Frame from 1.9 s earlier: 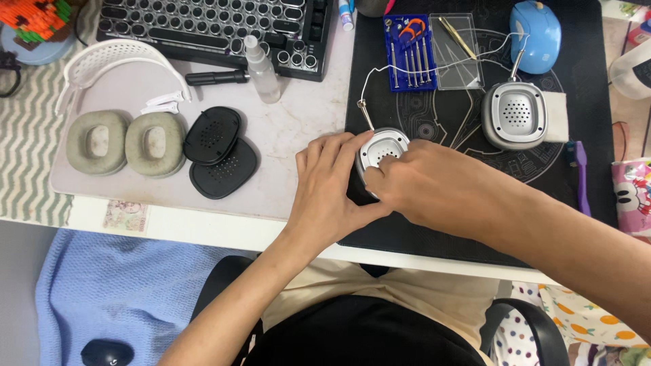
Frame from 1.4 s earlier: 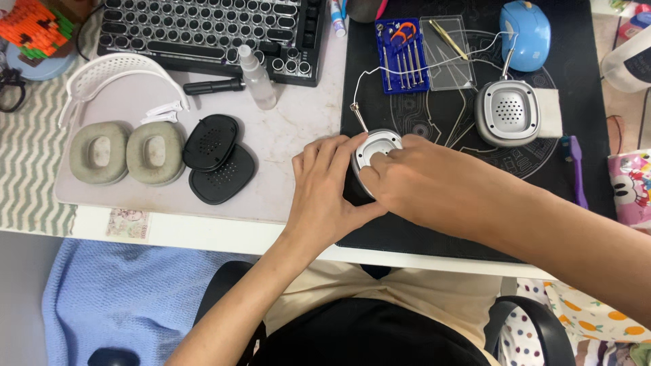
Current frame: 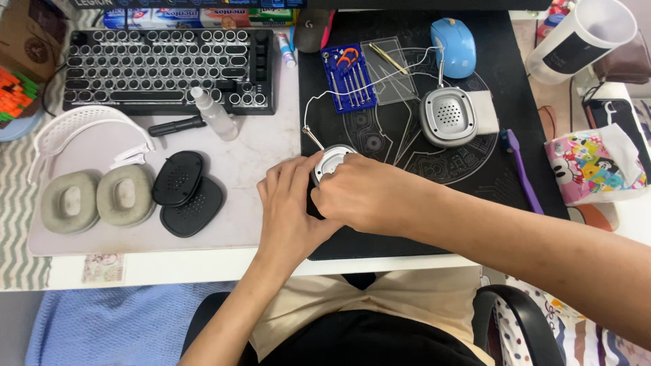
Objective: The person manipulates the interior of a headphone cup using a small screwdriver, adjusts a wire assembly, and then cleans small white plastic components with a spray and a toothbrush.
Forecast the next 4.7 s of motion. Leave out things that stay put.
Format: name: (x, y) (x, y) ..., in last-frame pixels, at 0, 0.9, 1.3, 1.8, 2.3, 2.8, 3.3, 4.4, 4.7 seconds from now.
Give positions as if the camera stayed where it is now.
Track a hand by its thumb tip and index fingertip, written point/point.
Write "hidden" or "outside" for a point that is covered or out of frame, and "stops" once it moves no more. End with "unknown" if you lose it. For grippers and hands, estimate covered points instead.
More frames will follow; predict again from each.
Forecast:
silver headphone cup with metal stem: (333, 165) (347, 176) (341, 168) (342, 168) (340, 168) (343, 169) (348, 170) (345, 187) (341, 176)
small silver precision screwdriver: hidden hidden (434, 168) (446, 185) (431, 181) (394, 153) hidden (401, 156) (401, 156)
left hand: (353, 212)/(322, 156) (352, 212)/(332, 151) (347, 205)/(327, 144) (346, 205)/(325, 143) (345, 205)/(325, 145) (345, 208)/(322, 143) (351, 218)/(323, 124) (343, 152)/(348, 144) (337, 140)/(343, 131)
right hand: (342, 191)/(350, 204) (395, 153)/(401, 151) (427, 167)/(419, 164) (426, 189)/(429, 186) (426, 183)/(425, 178) (394, 153)/(403, 149) (347, 133)/(346, 131) (353, 76)/(354, 75) (350, 88)/(354, 86)

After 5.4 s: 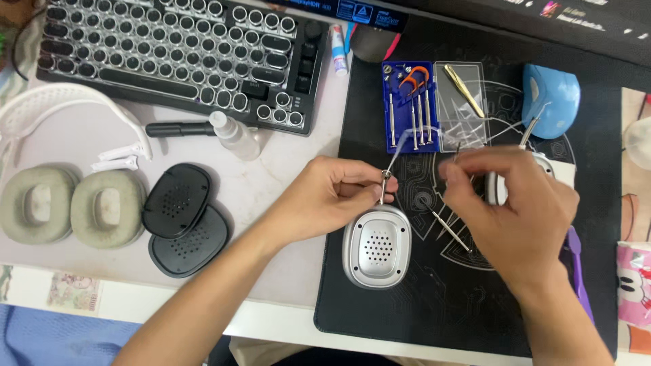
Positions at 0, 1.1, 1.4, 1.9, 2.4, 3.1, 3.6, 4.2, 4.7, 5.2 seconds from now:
small silver precision screwdriver: (456, 158) (441, 179) (428, 192) (424, 202) (422, 203) (422, 217) (416, 216) stops
thin white headphone wire: (422, 128) (410, 125) (413, 128) (412, 129) (411, 129) (407, 128) (405, 127) stops
right hand: (450, 161)/(462, 166) (432, 183)/(419, 186) (420, 197)/(423, 193) (410, 207)/(423, 203) (408, 206)/(422, 203) (400, 210)/(414, 217) (400, 206)/(401, 213) (398, 208)/(398, 216) (398, 206)/(403, 214) (403, 211)/(401, 222)

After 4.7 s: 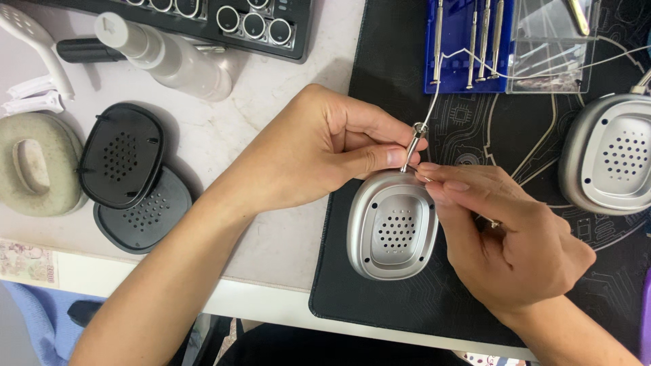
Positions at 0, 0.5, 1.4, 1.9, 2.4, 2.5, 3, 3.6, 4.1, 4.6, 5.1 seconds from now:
silver headphone cup with metal stem: (393, 227) (392, 226) (393, 242) (392, 241) (390, 239) stops
small silver precision screwdriver: (459, 201) (460, 201) (467, 112) (465, 111) (493, 106) (554, 126) (471, 184) (464, 183) (461, 186) (474, 181) (493, 171)
thin white headphone wire: (465, 51) (466, 49) (490, 59) (486, 47) (475, 45) (470, 45) (465, 44) (465, 42) stops
left hand: (407, 161)/(422, 152) (407, 161)/(422, 152) (410, 179)/(432, 167) (408, 177)/(427, 165) (408, 175)/(425, 168) (408, 176)/(423, 170) (407, 174)/(419, 172) (406, 173)/(419, 171) (406, 172)/(422, 171) (408, 172)/(422, 172) (406, 171)/(423, 165)
right hand: (438, 179)/(443, 191) (443, 183)/(437, 198) (438, 133)/(438, 146) (437, 130)/(437, 135) (456, 135)/(456, 121) (490, 141)/(499, 143) (442, 179)/(439, 180) (432, 177)/(436, 176) (425, 182)/(435, 177) (441, 171)/(445, 176) (453, 158)/(453, 160)

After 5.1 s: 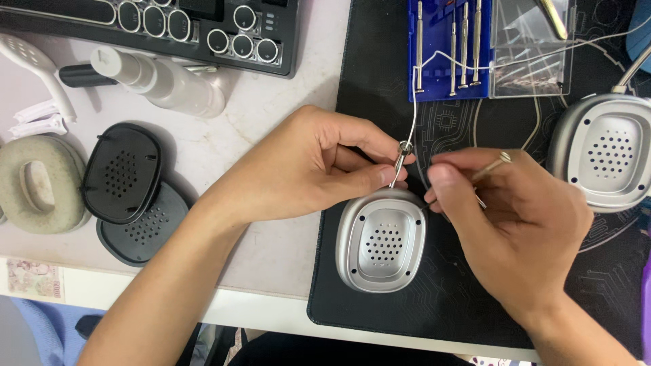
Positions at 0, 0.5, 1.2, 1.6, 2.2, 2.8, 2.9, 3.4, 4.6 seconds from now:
small silver precision screwdriver: (478, 175) (437, 156) (432, 157) (431, 163) (432, 157) (431, 159) (429, 157) (425, 161) (481, 173)
left hand: (394, 178)/(410, 172) (398, 176)/(417, 165) (393, 176)/(412, 154) (392, 176)/(414, 155) (397, 172)/(412, 150) (394, 172)/(411, 150) (395, 172)/(411, 152) (394, 173)/(412, 154) (398, 160)/(405, 160)
right hand: (439, 163)/(440, 165) (406, 164)/(417, 169) (402, 165)/(400, 179) (394, 172)/(404, 176) (403, 162)/(404, 172) (411, 172)/(409, 184) (408, 171)/(412, 189) (402, 174)/(409, 186) (441, 186)/(450, 173)

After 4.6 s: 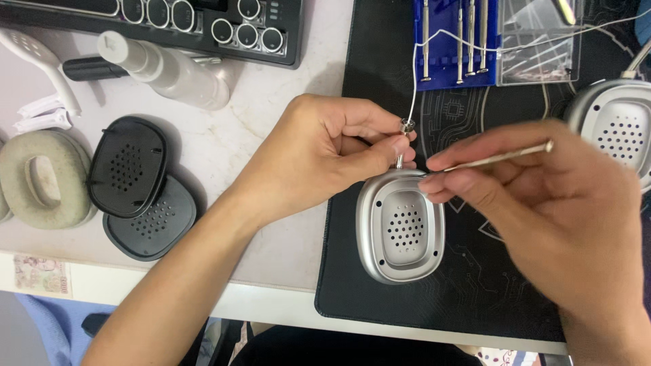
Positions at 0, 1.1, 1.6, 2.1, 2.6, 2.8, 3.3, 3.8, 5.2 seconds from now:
small silver precision screwdriver: (490, 160) (462, 182) (458, 180) (448, 184) (450, 181) (451, 182) (445, 182) (440, 192) (445, 189)
thin white headphone wire: (440, 30) (447, 32) (447, 33) (446, 32) (444, 32) (444, 33) (446, 33) (442, 34) (428, 47)
right hand: (450, 174)/(458, 160) (429, 170)/(445, 172) (423, 169)/(441, 171) (420, 167)/(435, 171) (422, 165)/(442, 174) (421, 165)/(441, 173) (419, 166)/(435, 171) (418, 167)/(424, 173) (418, 166)/(440, 178)

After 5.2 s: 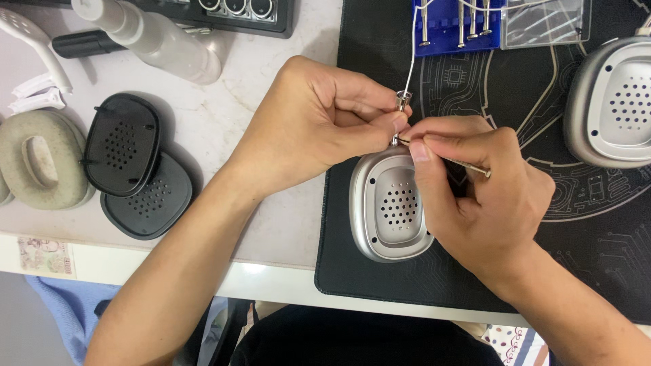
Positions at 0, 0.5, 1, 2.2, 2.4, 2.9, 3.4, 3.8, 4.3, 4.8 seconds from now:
small silver precision screwdriver: (448, 160) (442, 167) (447, 167) (435, 172) (440, 169) (452, 158) (441, 162) (466, 142) (468, 140) (465, 137)
thin white headphone wire: (427, 4) outside (430, 3) (422, 11) (435, 3) (435, 6) (420, 10) outside stops
left hand: (400, 130)/(407, 115) (403, 132)/(411, 114) (404, 130)/(409, 119) (403, 130)/(411, 118) (404, 132)/(412, 114) (405, 129)/(413, 124) (403, 126)/(412, 120) (403, 120)/(416, 116) (400, 122)/(423, 108) (401, 127)/(421, 113)
right hand: (419, 137)/(442, 148) (418, 146)/(429, 157) (418, 144)/(438, 152) (415, 140)/(423, 154) (416, 144)/(424, 151) (419, 140)/(440, 149) (414, 139)/(430, 147) (433, 133)/(453, 133) (433, 131)/(453, 129) (430, 121)/(441, 118)

